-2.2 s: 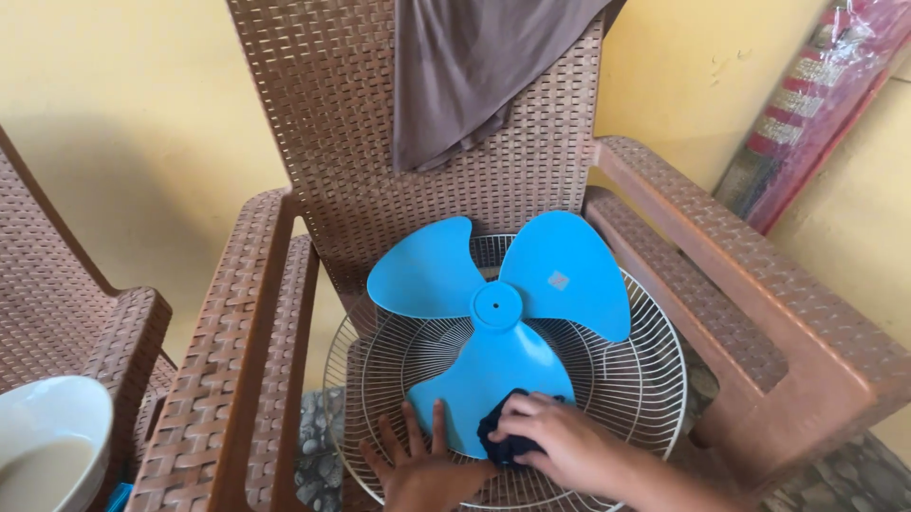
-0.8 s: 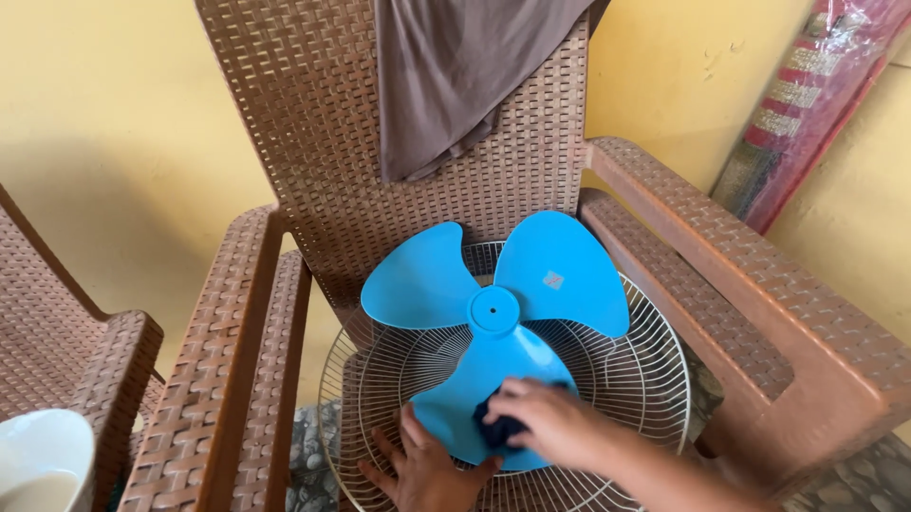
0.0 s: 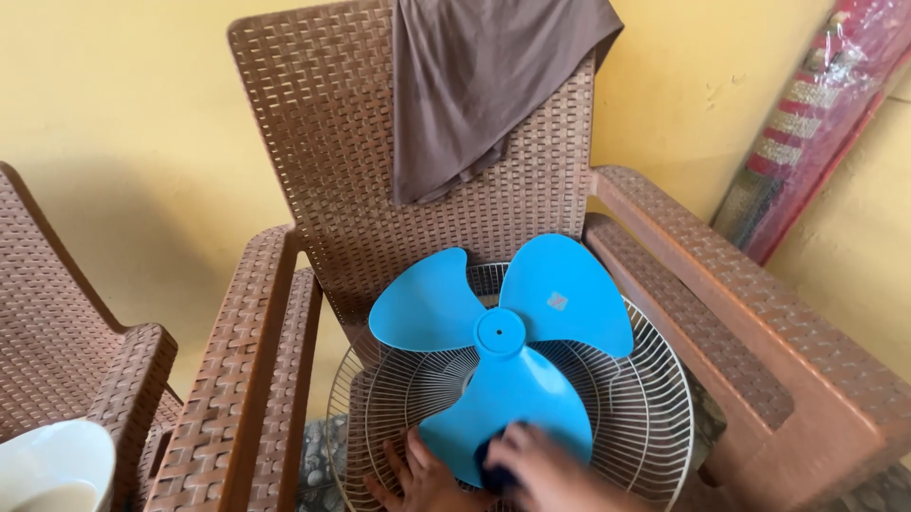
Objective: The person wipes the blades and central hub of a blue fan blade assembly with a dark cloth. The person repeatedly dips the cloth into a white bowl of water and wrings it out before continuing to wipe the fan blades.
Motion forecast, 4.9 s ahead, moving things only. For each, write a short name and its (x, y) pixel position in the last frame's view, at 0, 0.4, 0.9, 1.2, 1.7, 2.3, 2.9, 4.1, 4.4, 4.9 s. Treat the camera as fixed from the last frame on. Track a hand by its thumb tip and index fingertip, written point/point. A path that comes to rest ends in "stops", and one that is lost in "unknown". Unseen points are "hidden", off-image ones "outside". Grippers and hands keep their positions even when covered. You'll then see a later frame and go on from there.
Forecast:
dark cloth: (495, 466) (537, 417) (528, 443) (550, 392) (541, 382) (503, 421) (466, 442) (483, 381) (503, 430) (521, 445)
left hand: (503, 489)/(409, 430) (501, 484)/(409, 425) (508, 482)/(409, 427) (507, 478)/(411, 427) (511, 479)/(416, 427) (512, 481)/(416, 421) (499, 477)/(421, 421) (511, 475)/(432, 403) stops
right hand: (521, 472)/(500, 442) (552, 442)/(532, 402) (541, 457)/(528, 427) (556, 424)/(542, 404) (544, 410)/(536, 392) (520, 434)/(502, 411) (489, 444)/(472, 421) (490, 409)/(472, 389) (521, 437)/(497, 414) (540, 457)/(521, 435)

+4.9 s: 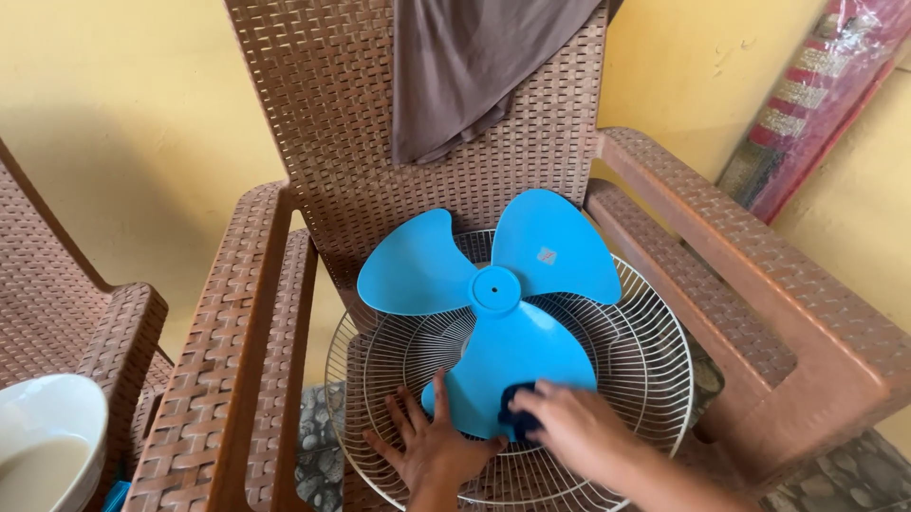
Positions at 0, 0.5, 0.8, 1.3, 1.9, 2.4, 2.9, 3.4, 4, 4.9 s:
dark cloth: (518, 412) (524, 402) (519, 405) (522, 403) (514, 395) (496, 396) (473, 362) (515, 328) (552, 370) (542, 349)
right hand: (537, 425)/(518, 403) (536, 409)/(530, 395) (540, 409)/(524, 383) (534, 413)/(526, 385) (524, 409)/(500, 386) (516, 412)/(497, 379) (487, 371)/(471, 343) (521, 358)/(508, 345) (554, 394)/(549, 367) (537, 384)/(533, 353)

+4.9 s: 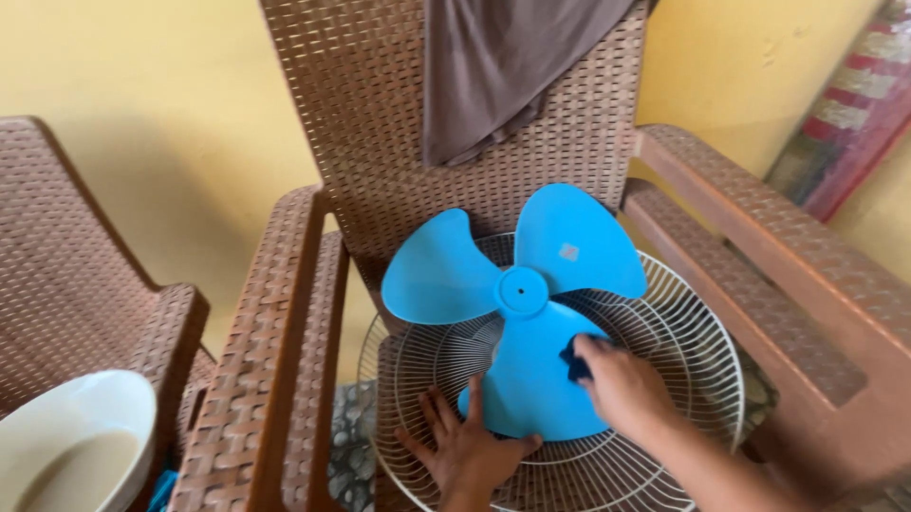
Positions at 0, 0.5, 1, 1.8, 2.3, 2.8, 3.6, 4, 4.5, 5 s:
dark cloth: (578, 358) (562, 364) (543, 375) (543, 357) (529, 347) (517, 357) (542, 372) (540, 412) (581, 389) (594, 349)
right hand: (572, 394)/(569, 362) (564, 383)/(562, 355) (548, 390)/(546, 366) (537, 390)/(539, 362) (521, 373)/(524, 350) (514, 386)/(512, 359) (559, 393)/(542, 368) (551, 411)/(540, 393) (594, 408)/(581, 384) (611, 368)/(600, 353)

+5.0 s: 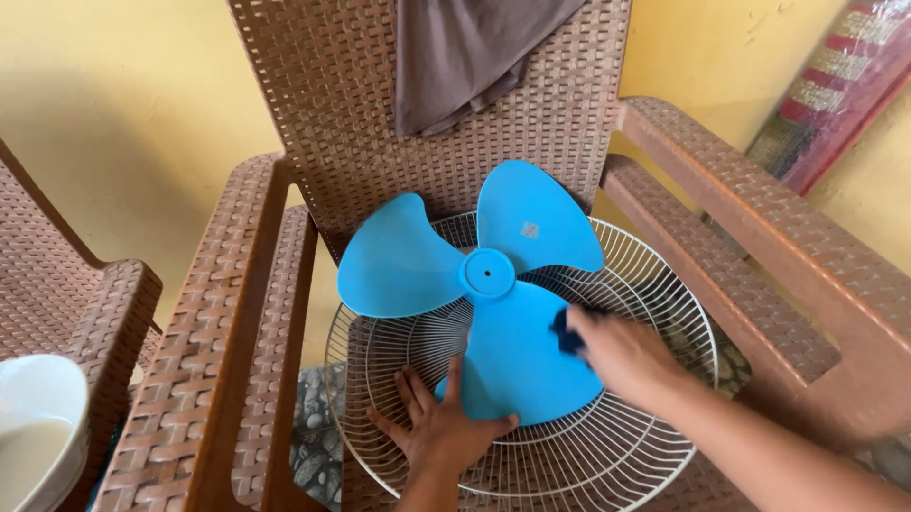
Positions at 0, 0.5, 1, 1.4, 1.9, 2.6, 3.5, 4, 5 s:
dark cloth: (569, 330) (501, 364) (489, 350) (482, 353) (528, 364) (559, 340) (544, 311) (495, 338) outside
blue fan blade assembly: (487, 274) (483, 273) (485, 272) (485, 275) (484, 272) (487, 270) (486, 273) (492, 277) (441, 306)
left hand: (519, 424)/(451, 359) (521, 421)/(451, 360) (522, 421)/(452, 360) (524, 421)/(453, 361) (525, 419)/(455, 359) (523, 422)/(454, 361) (519, 422)/(456, 353) (522, 426)/(460, 360) outside
right hand: (586, 349)/(575, 334) (514, 374)/(503, 347) (498, 365)/(487, 338) (495, 359)/(482, 332) (544, 382)/(528, 358) (564, 370)/(554, 349) (543, 343)/(543, 321) (502, 352)/(503, 328) outside

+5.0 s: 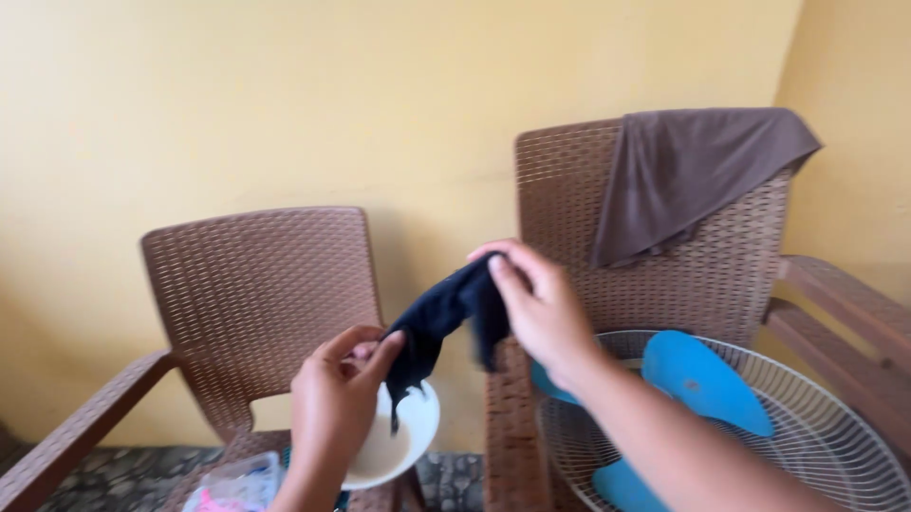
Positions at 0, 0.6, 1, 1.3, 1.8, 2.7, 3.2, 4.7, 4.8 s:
dark cloth: (446, 313) (373, 418) (373, 433) (385, 411) (370, 431) (379, 378) (367, 374) (374, 391) (374, 393)
left hand: (387, 356)/(379, 356) (361, 447)/(349, 408) (361, 461)/(353, 419) (364, 458)/(337, 392) (366, 462)/(341, 395) (360, 392)/(361, 378) (355, 347)/(363, 371) (373, 370)/(353, 411) (374, 371)/(355, 414)
right hand: (491, 258)/(470, 263) (396, 456)/(385, 431) (392, 422)/(379, 415) (369, 384)/(363, 357) (378, 425)/(374, 419) (379, 414)/(375, 352) (365, 404)/(362, 350) (380, 403)/(378, 404) (381, 400)/(378, 398)

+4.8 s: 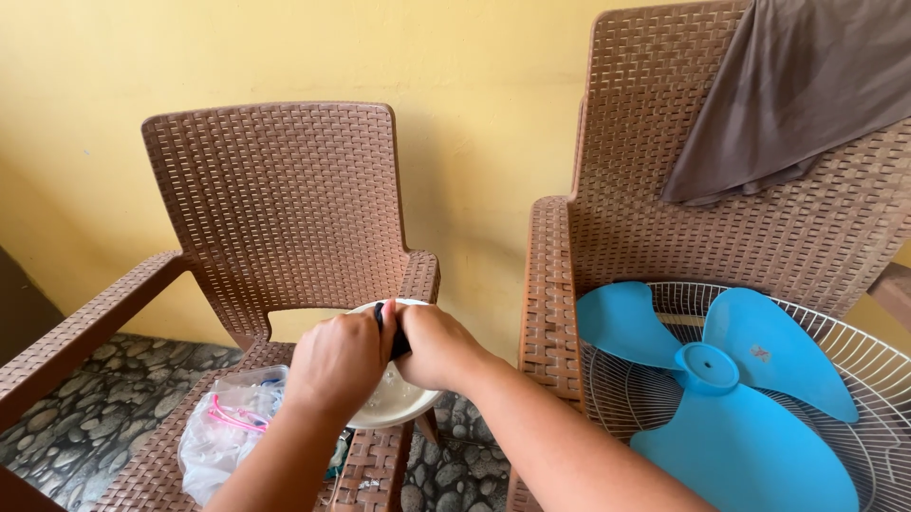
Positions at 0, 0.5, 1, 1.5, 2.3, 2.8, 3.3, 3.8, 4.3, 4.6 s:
dark cloth: (391, 331) (513, 239) (770, 469) (897, 428) outside (707, 456) (703, 476) (705, 472) (717, 481) (765, 444)
blue fan blade assembly: (707, 367) (707, 367) (707, 367) (712, 348) (735, 368) (684, 392) (727, 382) (725, 383) (733, 385) (753, 378)
left hand: (393, 307)/(368, 353) (464, 245)/(436, 228) (676, 379)/(664, 360) (601, 400)/(562, 387) (602, 405)/(587, 386) (617, 495)/(591, 453) outside/(657, 444) outside/(656, 440) outside/(666, 440) outside/(698, 453)
right hand: (400, 340)/(396, 337) (507, 257)/(543, 223) (782, 471)/(795, 467) outside/(906, 394) outside outside/(698, 488) (728, 473)/(701, 456) (729, 503)/(712, 471) (738, 498)/(716, 468) (766, 472)/(749, 434)

